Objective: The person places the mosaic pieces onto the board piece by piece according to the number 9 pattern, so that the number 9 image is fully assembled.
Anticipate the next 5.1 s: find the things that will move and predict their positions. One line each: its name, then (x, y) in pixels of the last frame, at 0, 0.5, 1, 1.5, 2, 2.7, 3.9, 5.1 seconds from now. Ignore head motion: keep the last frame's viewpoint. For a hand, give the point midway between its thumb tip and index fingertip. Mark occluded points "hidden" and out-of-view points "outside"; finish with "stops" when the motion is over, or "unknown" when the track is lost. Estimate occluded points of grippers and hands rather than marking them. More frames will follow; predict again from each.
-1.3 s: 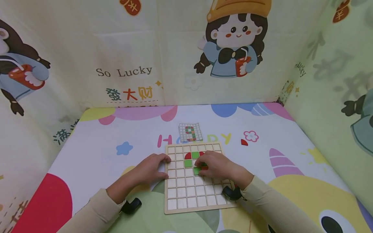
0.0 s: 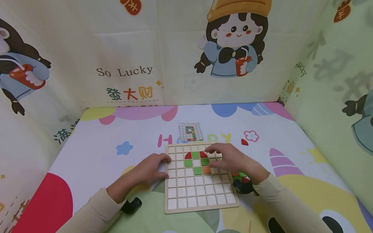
orange square tile: (235, 173) (235, 173) (235, 173) (235, 173) (235, 173) (235, 173) (234, 172) (231, 163)
right hand: (207, 160) (219, 156) (227, 158) (231, 161) (233, 165) (235, 167) (233, 169) (232, 164)

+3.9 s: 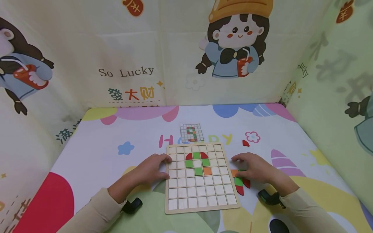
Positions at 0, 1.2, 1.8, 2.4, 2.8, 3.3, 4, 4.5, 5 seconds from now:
orange square tile: (235, 173) (232, 164) (231, 161) (231, 159) (231, 158) (231, 158) (230, 158) (231, 156) (226, 156)
right hand: (234, 170) (233, 165) (232, 162) (231, 161) (232, 159) (231, 160) (231, 160) (232, 159) (228, 157)

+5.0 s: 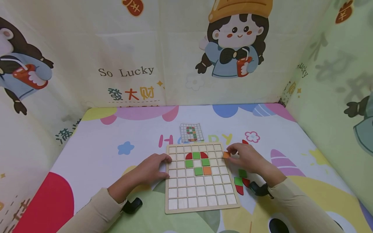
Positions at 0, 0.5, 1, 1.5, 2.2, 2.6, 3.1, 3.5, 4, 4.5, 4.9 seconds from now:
orange square tile: (226, 155) (220, 155) (212, 155) (205, 157) (203, 160) (203, 163) (204, 166) (206, 169) (207, 171) (208, 175) (209, 177)
right hand: (227, 157) (221, 156) (213, 156) (205, 160) (202, 162) (203, 164) (205, 168) (207, 171) (206, 175) (207, 178) (208, 179)

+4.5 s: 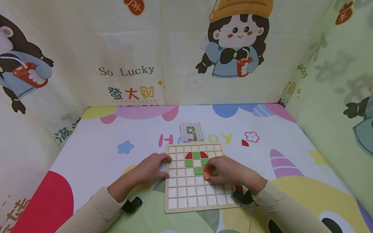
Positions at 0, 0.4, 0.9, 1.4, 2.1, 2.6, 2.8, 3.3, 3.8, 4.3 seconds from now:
right hand: (207, 177) (207, 179) (208, 181) (208, 181) (208, 183) (208, 182) (208, 181) (226, 154) (241, 142) (244, 141)

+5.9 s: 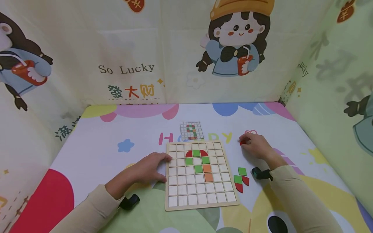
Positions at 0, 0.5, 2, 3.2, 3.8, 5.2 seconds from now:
red quarter-circle tile: (243, 142) (243, 142) (233, 141) (203, 155) (197, 163) (193, 169)
right hand: (242, 144) (241, 143) (231, 140) (199, 156) (193, 164) (192, 172)

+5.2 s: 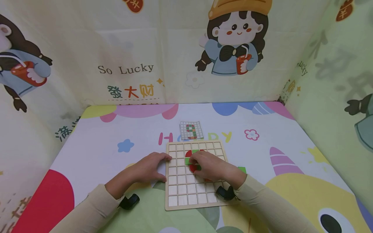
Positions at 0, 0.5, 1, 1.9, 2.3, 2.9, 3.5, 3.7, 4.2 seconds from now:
right hand: (192, 171) (191, 172) (191, 172) (190, 171) (190, 171) (197, 164) (216, 157) (223, 154) (235, 155)

